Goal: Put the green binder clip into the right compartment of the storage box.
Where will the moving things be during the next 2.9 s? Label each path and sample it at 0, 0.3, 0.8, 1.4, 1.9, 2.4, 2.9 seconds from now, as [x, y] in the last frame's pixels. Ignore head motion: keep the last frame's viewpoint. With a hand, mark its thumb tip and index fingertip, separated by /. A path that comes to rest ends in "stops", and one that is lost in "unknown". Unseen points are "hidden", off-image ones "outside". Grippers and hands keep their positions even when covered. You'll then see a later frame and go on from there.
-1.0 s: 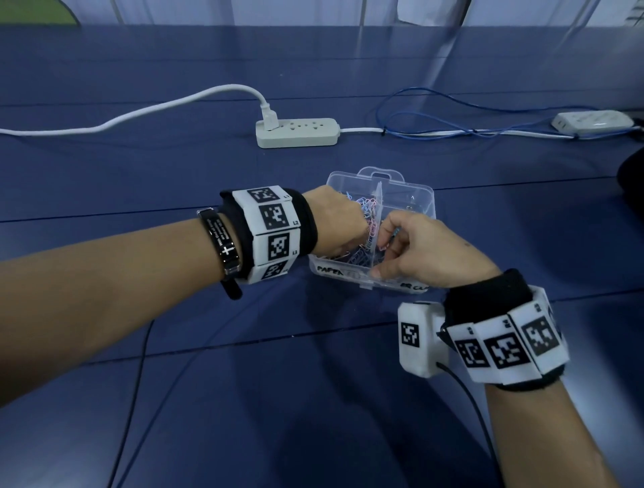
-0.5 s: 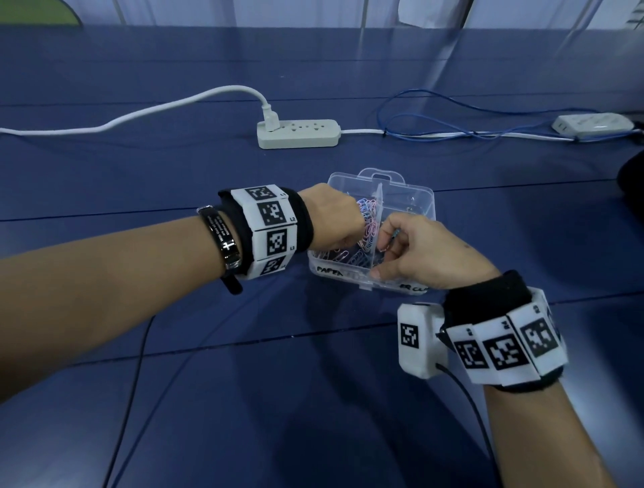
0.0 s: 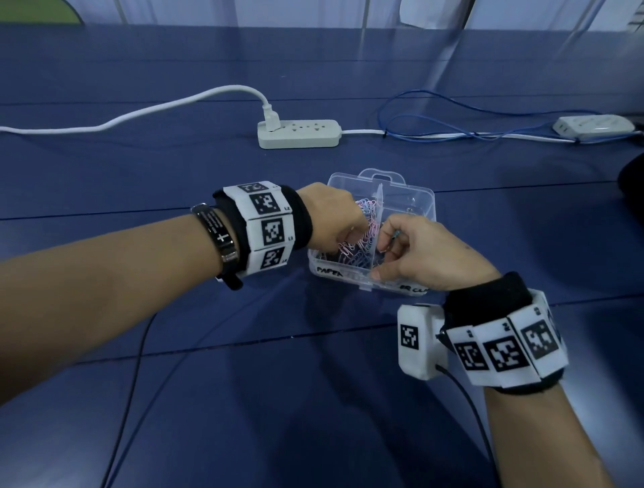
green binder clip: [396, 234] [391, 257] [391, 257] [391, 257] [391, 257] [391, 257] hidden
left hand: [343, 240]/[355, 238] [356, 232]/[373, 207] [377, 207]/[388, 173] [339, 230]/[351, 236] [350, 241]/[363, 215] [352, 253]/[346, 230] [344, 231]/[357, 231]
right hand: [365, 279]/[378, 253] [374, 236]/[382, 226] [392, 203]/[403, 194] [413, 221]/[398, 222] [412, 231]/[387, 237] [403, 233]/[385, 236] [405, 236]/[385, 240]

